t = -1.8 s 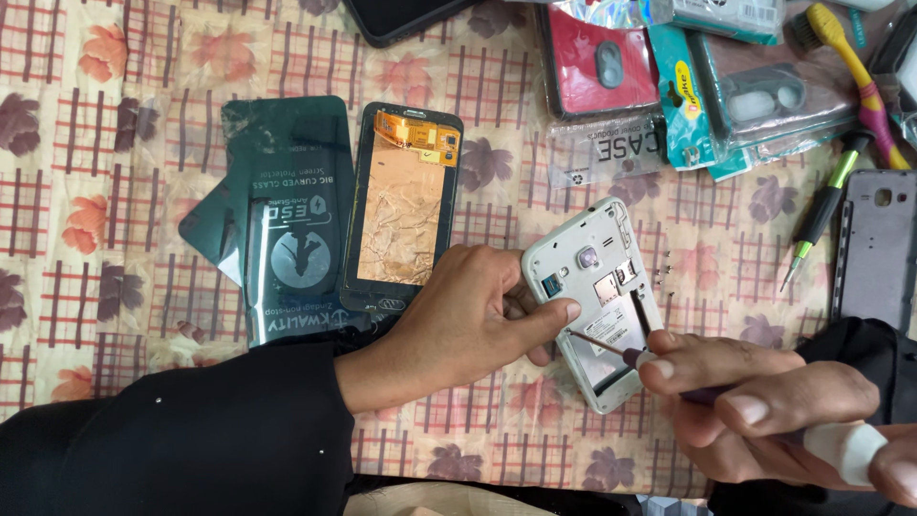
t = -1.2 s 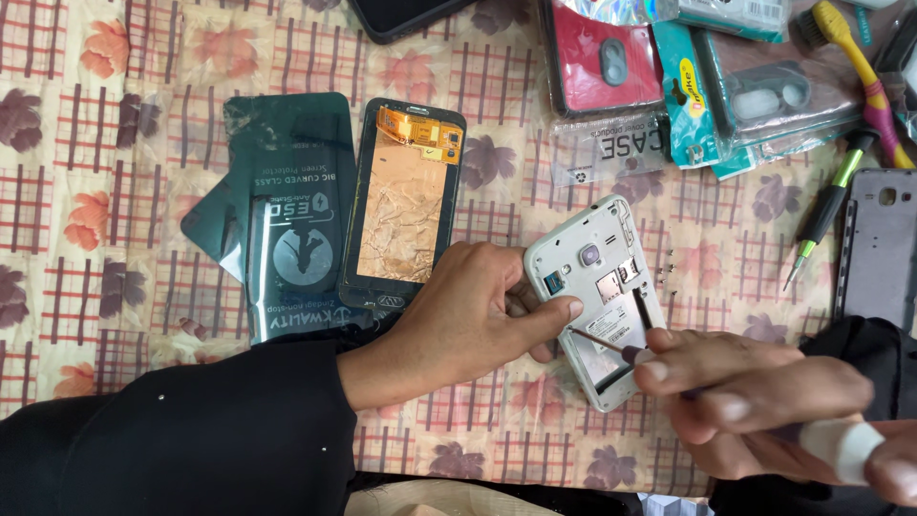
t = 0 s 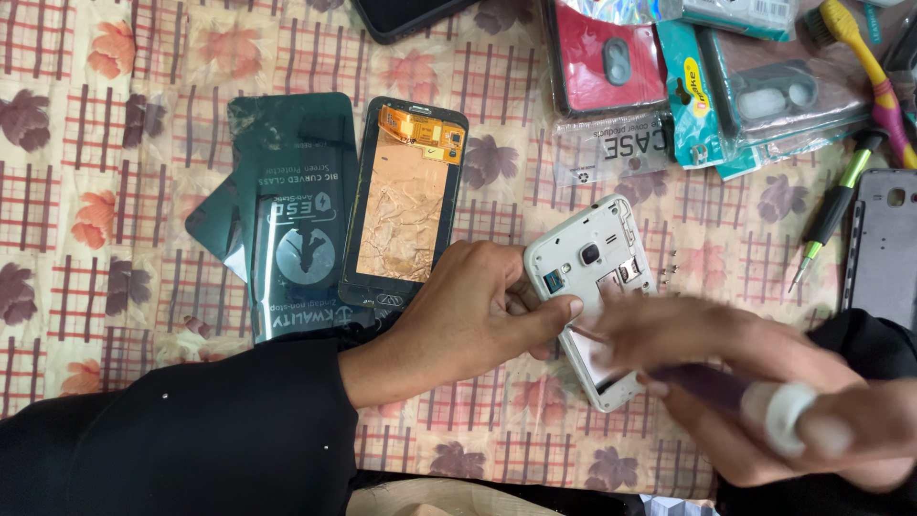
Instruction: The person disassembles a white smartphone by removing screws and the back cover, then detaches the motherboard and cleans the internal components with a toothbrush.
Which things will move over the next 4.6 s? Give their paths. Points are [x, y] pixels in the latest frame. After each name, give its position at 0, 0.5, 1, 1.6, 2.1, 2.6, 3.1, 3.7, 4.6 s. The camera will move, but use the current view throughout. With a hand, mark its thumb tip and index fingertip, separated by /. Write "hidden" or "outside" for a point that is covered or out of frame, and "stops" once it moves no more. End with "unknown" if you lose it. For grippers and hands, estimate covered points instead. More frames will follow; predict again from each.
purple-handled screwdriver: [702, 384] [653, 433] [695, 402] [665, 421] [667, 424] [707, 221] hidden hidden hidden
white phone rear frame: [593, 295] [594, 296] [593, 299] [593, 292] [595, 291] [605, 301] [592, 285] [599, 273] [589, 273]
black phone chassis with white label: [599, 353] [601, 329] [601, 331] [599, 326] [605, 318] [608, 335] [595, 317] [592, 316] [581, 311]
left hand: [571, 313]/[551, 321] [574, 309]/[552, 319] [568, 311]/[544, 323] [571, 307]/[547, 317] [571, 303]/[542, 309] [574, 319]/[574, 272] [564, 284]/[563, 222] [570, 301]/[552, 234] [557, 312]/[563, 219]
right hand: [683, 431]/[684, 399] [652, 430]/[632, 400] [622, 424]/[643, 400] [680, 452]/[609, 393] [690, 445]/[658, 398] [653, 277]/[683, 180] [580, 321]/[621, 245] [581, 291]/[630, 221] [779, 165]/[789, 132]

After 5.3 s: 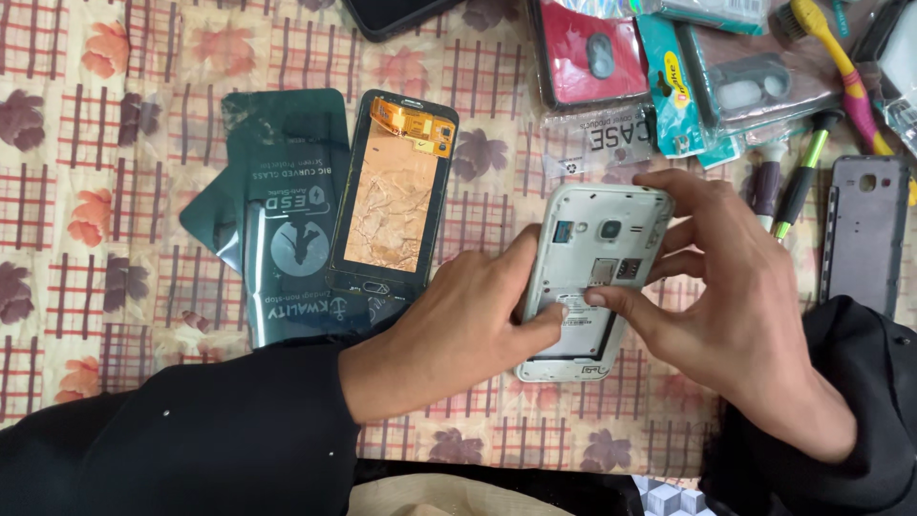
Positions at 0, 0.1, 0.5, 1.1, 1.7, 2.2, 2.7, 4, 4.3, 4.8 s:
white phone rear frame: [593, 281] [599, 280] [605, 267] [615, 248] [623, 236] [616, 229] [600, 188] [587, 198] [581, 209] [584, 292]
black phone chassis with white label: [579, 324] [583, 321] [587, 311] [589, 301] [589, 284] [593, 279] [584, 235] [577, 235] [570, 244] [573, 323]
left hand: [559, 312]/[552, 251] [560, 315]/[549, 262] [568, 300]/[538, 276] [561, 287]/[537, 271] [565, 286]/[523, 264] [558, 288]/[521, 269] [561, 265]/[525, 246] [557, 273]/[529, 244] [555, 279]/[539, 243] [569, 325]/[537, 266]
right hand: [598, 293]/[647, 184] [605, 291]/[662, 186] [612, 281]/[685, 185] [614, 254]/[700, 159] [612, 245]/[732, 159] [613, 245]/[712, 135] [590, 280]/[606, 234] [597, 271]/[641, 248] [614, 239]/[649, 169] [614, 271]/[623, 192]

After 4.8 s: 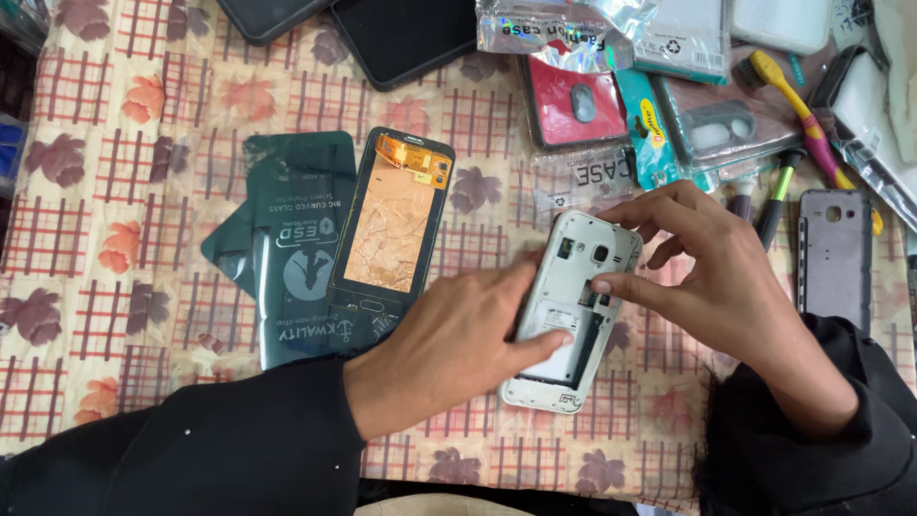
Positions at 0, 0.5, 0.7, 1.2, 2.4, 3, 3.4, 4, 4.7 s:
white phone rear frame: [572, 310] [578, 314] [579, 305] [576, 307] [708, 254] [616, 264] [619, 262] [673, 234] [466, 140]
left hand: [558, 341]/[528, 287] [556, 273]/[560, 272] [546, 280]/[548, 284] [540, 280]/[544, 294] [643, 312]/[654, 278] [587, 310]/[609, 305] [600, 306]/[613, 300] [650, 268]/[640, 239] [465, 195]/[474, 179]
right hand: [597, 289]/[603, 217] [609, 292]/[615, 234] [619, 279]/[616, 225] [623, 274]/[616, 229] [745, 232]/[752, 162] [740, 237]/[754, 198] [745, 233]/[761, 197] [767, 230]/[781, 223] [647, 284]/[631, 256]

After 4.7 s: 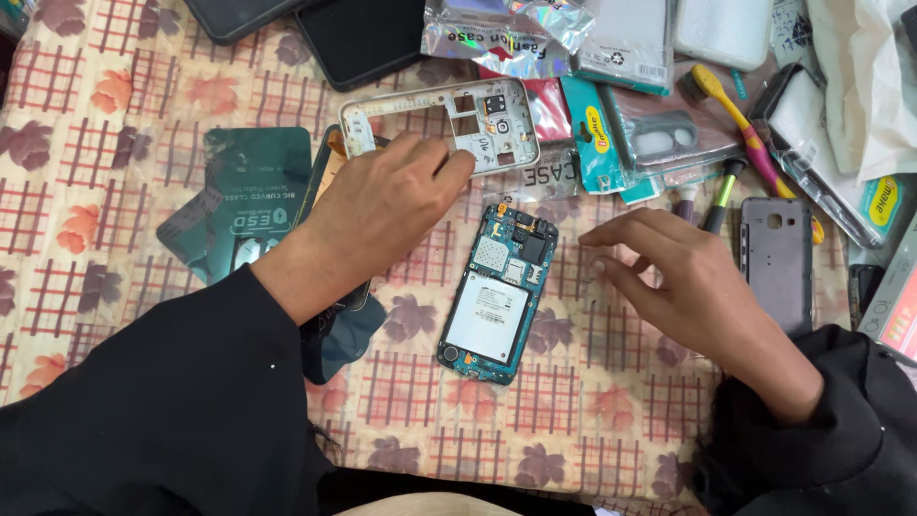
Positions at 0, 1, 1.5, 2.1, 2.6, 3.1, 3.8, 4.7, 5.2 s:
left hand: [440, 182]/[447, 167] [524, 339]/[519, 210] [528, 335]/[512, 190] [526, 331]/[514, 195] [527, 329]/[513, 192] [523, 324]/[509, 191] [527, 324]/[506, 191] [504, 297]/[505, 204] [509, 339]/[511, 208]
right hand: [605, 266]/[590, 240] [556, 253]/[540, 209] [542, 251]/[524, 213] [578, 249]/[563, 228] [559, 236]/[543, 221] [556, 363]/[542, 339] [540, 382]/[523, 352] [591, 304]/[587, 280] [625, 274]/[629, 245]

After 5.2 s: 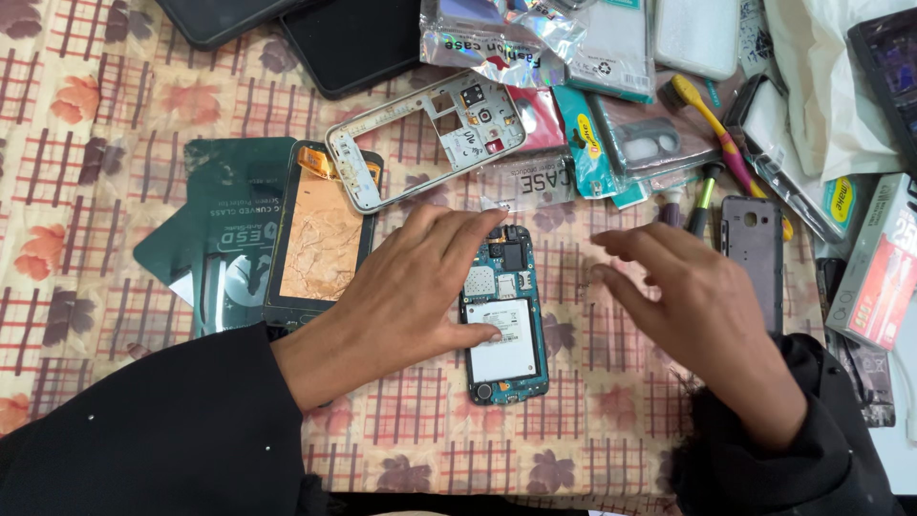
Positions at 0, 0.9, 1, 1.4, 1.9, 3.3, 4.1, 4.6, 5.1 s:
blue phone motherboard: [499, 277] [505, 272] [505, 272] [559, 295] [755, 136] [735, 164] stops
yellow and pink toothbrush: [725, 145] [725, 145] [725, 145] [725, 145] [725, 145] [735, 149] [879, 95] [578, 253] [602, 274]
left hand: [497, 342]/[496, 213] [498, 299]/[521, 272] [496, 293]/[518, 274] [537, 332]/[548, 305] [511, 424]/[501, 353] [506, 398]/[512, 342] [509, 374]/[507, 344] [507, 372]/[512, 349] [502, 379]/[510, 357]
right hand: [605, 274]/[607, 246] [547, 341]/[546, 282] [544, 373]/[543, 286] [603, 346]/[595, 316] [763, 211]/[733, 189] [753, 188]/[772, 174] [767, 246]/[763, 225] [635, 272]/[625, 246] [657, 279]/[633, 266]

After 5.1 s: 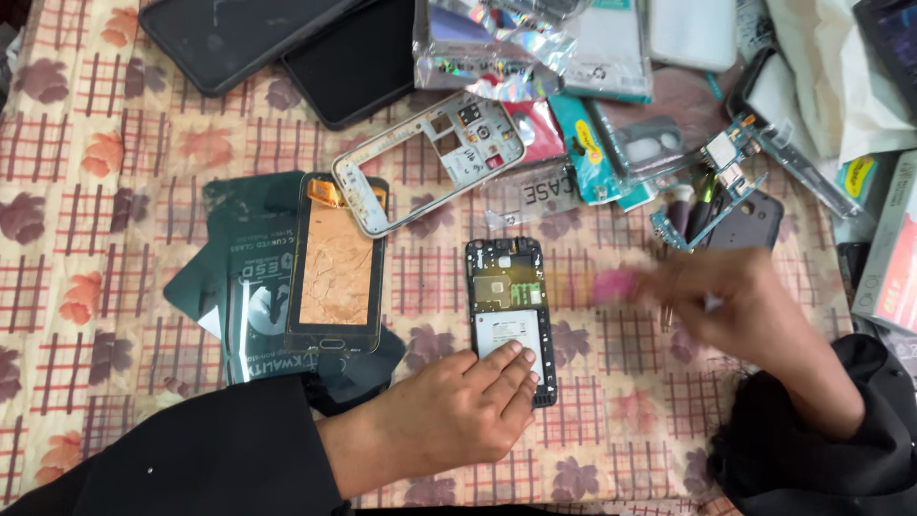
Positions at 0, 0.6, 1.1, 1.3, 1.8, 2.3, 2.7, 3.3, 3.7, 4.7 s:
yellow and pink toothbrush: [609, 285] [615, 278] [622, 286] [625, 273] [639, 286] [630, 319] [648, 329] [639, 279] [639, 307] [609, 378]
left hand: [513, 400]/[520, 377] [508, 409]/[517, 383] [522, 412]/[518, 389] [525, 419]/[519, 387] [520, 420]/[520, 387] [533, 414]/[549, 374] [530, 422]/[534, 340] [526, 426]/[482, 285] [535, 419]/[487, 277] [493, 440]/[495, 281]
right hand: [665, 287]/[639, 276] [676, 295]/[649, 265] [675, 301]/[655, 273] [685, 294]/[662, 266] [691, 311]/[667, 279] [678, 340]/[647, 309] [664, 358]/[649, 319] [662, 335]/[641, 294] [666, 353]/[651, 321] [665, 393]/[625, 367]

